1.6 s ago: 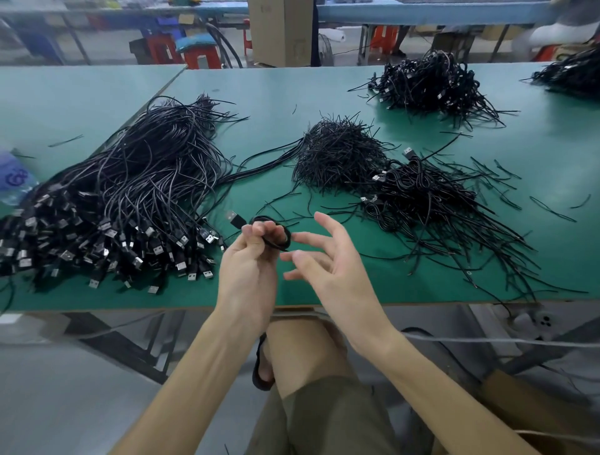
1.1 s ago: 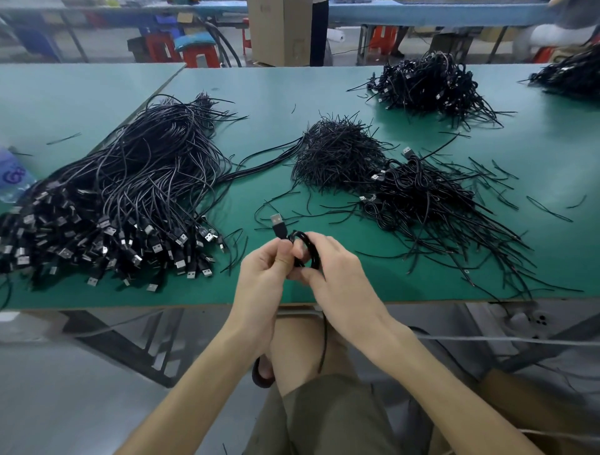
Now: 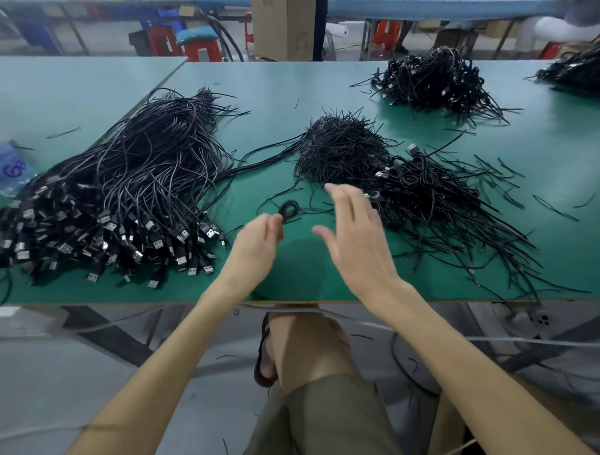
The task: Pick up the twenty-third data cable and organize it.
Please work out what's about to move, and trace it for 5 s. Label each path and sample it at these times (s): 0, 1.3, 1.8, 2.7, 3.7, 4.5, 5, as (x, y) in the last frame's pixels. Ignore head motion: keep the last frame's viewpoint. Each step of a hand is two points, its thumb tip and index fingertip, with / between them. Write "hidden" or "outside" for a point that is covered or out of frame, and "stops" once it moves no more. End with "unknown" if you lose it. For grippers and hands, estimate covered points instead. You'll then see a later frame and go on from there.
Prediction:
black USB data cable: (287, 211) (270, 195) (284, 196) (298, 215) (299, 210) (317, 210) (324, 187)
black twist tie: hidden (308, 215) (294, 219) (295, 226) (296, 222) hidden hidden
left hand: (277, 214)/(280, 240) (266, 203)/(278, 222) (278, 204)/(287, 223) (290, 218)/(284, 239) (290, 209)/(292, 234) (314, 214)/(327, 200) (319, 187)/(313, 178)
right hand: (317, 228)/(328, 192) (322, 217)/(322, 224) (304, 206)/(308, 206) (294, 233)/(278, 210) (298, 226)/(296, 229) (325, 216)/(332, 226) (318, 205)/(328, 219)

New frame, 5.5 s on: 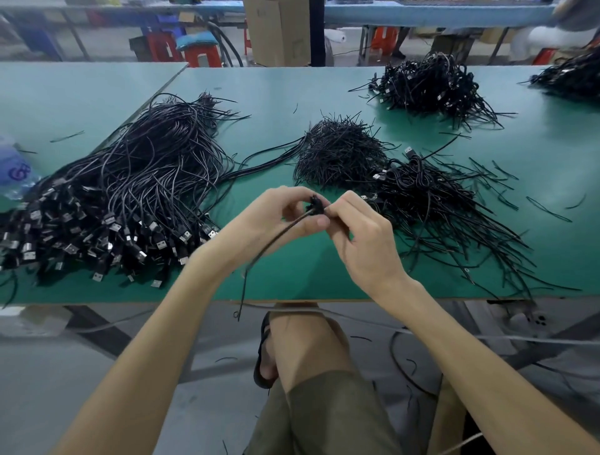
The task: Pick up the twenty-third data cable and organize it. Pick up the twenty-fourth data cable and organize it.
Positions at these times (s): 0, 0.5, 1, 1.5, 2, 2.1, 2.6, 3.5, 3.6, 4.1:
black USB data cable: (315, 205) (298, 239) (314, 234) (410, 158) (415, 159) (415, 159) (415, 159) hidden hidden hidden
black USB data cable: hidden hidden hidden hidden hidden (258, 217) (308, 218) (300, 235) (299, 232) (285, 232)
left hand: (321, 220)/(324, 213) (306, 217)/(296, 246) (314, 223)/(308, 237) (230, 236)/(221, 224) (258, 228)/(241, 232) (277, 215)/(262, 230) (337, 203)/(347, 233) (316, 241)/(325, 227) (313, 239)/(325, 221) (281, 194)/(325, 190)
right hand: (327, 215)/(330, 223) (318, 231)/(322, 242) (314, 245)/(317, 221) (402, 176)/(416, 171) (386, 193)/(393, 165) (355, 206)/(358, 174) (319, 236)/(311, 239) (312, 224)/(323, 235) (314, 217)/(329, 232) (296, 224)/(302, 249)

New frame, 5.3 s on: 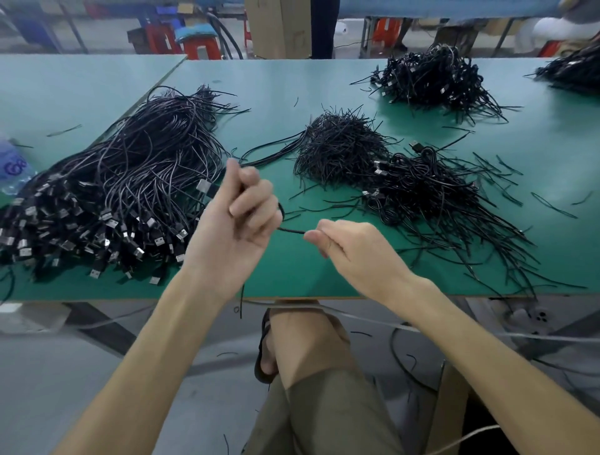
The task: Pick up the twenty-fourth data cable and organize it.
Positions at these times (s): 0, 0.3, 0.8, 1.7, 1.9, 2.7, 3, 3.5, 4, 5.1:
black USB data cable: (282, 218) (295, 241) (286, 227) (260, 231) (266, 238) (304, 239) (312, 238) (314, 250) (321, 250) (320, 230)
left hand: (244, 159)/(263, 176) (316, 240)/(318, 259) (275, 198)/(312, 192) (284, 208)/(287, 236) (295, 219)/(296, 242) (316, 254)/(339, 253) (318, 250)/(339, 248) (321, 265)/(326, 276) (320, 263)/(326, 277) (317, 242)/(324, 240)
right hand: (309, 231)/(328, 251) (308, 216)/(339, 244) (296, 237)/(307, 264) (274, 277)/(282, 215) (276, 282)/(282, 222) (298, 265)/(296, 234) (305, 257)/(305, 228) (304, 273)/(298, 239) (309, 269)/(308, 240) (312, 249)/(311, 240)

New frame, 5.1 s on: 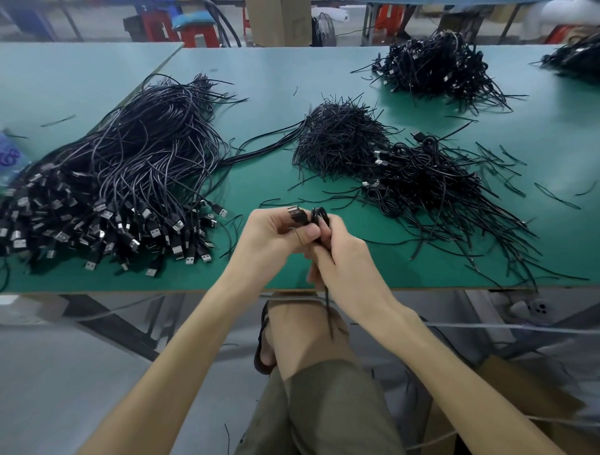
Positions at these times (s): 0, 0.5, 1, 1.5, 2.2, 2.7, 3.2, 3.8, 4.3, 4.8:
black USB data cable: (318, 221) (301, 258) (323, 258) (285, 203) (301, 208) (307, 214) (300, 223) (300, 229) stops
black twist tie: (382, 243) (382, 243) (382, 243) (375, 240) (303, 220) (296, 224) (292, 229) (291, 233) stops
left hand: (315, 233)/(322, 231) (320, 254)/(301, 258) (314, 252)/(294, 269) (276, 211)/(285, 229) (288, 215)/(295, 237) (287, 209)/(298, 237) (287, 214)/(286, 247) (288, 215)/(286, 249) (288, 215)/(280, 251) (286, 218)/(277, 253)
right hand: (310, 240)/(309, 231) (330, 268)/(315, 265) (316, 269)/(319, 253) (375, 241)/(382, 237) (302, 220)/(316, 219) (294, 219)/(318, 230) (293, 235)/(299, 211) (290, 244)/(298, 232) (292, 241)/(294, 232) (293, 242)/(294, 237)

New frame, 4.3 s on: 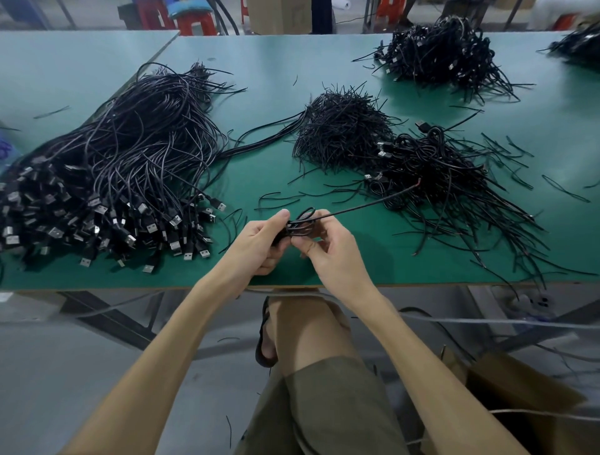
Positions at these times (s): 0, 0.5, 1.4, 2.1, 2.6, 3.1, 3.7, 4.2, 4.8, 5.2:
black USB data cable: (299, 226) (298, 228) (296, 225) (302, 231) (311, 218) (325, 220) (357, 195) (350, 213) (347, 219) (341, 214)
left hand: (288, 210)/(281, 247) (286, 213)/(277, 249) (282, 211)/(273, 246) (290, 214)/(295, 224) (299, 229)/(306, 209) (309, 230)/(343, 210) (345, 201)/(335, 191) (332, 201)/(353, 164) (350, 229)/(347, 213) (344, 204)/(333, 209)
right hand: (293, 237)/(295, 228) (294, 238)/(295, 233) (301, 234)/(296, 229) (305, 234)/(310, 240) (315, 229)/(321, 238) (336, 226)/(344, 232) (347, 217)/(352, 229) (346, 225)/(360, 231) (345, 235)/(358, 242) (340, 230)/(348, 246)

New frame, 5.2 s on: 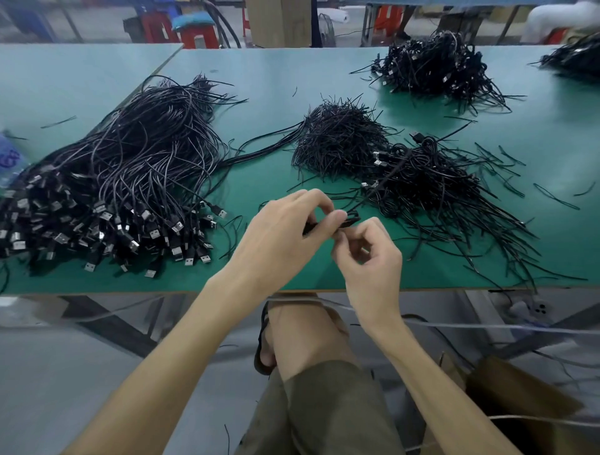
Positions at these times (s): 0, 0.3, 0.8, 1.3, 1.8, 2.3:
black USB data cable: (339, 220) (335, 234) (336, 243) (349, 218) (353, 239) (442, 199)
left hand: (342, 210)/(331, 215) (311, 213)/(327, 209) (327, 245)/(348, 218) (352, 216)/(339, 205) (345, 227)/(355, 216) (303, 227)/(314, 222)
right hand: (338, 236)/(346, 251) (344, 238)/(351, 247) (341, 243)/(347, 253) (345, 238)/(356, 252) (358, 230)/(345, 240) (443, 190)/(439, 196)

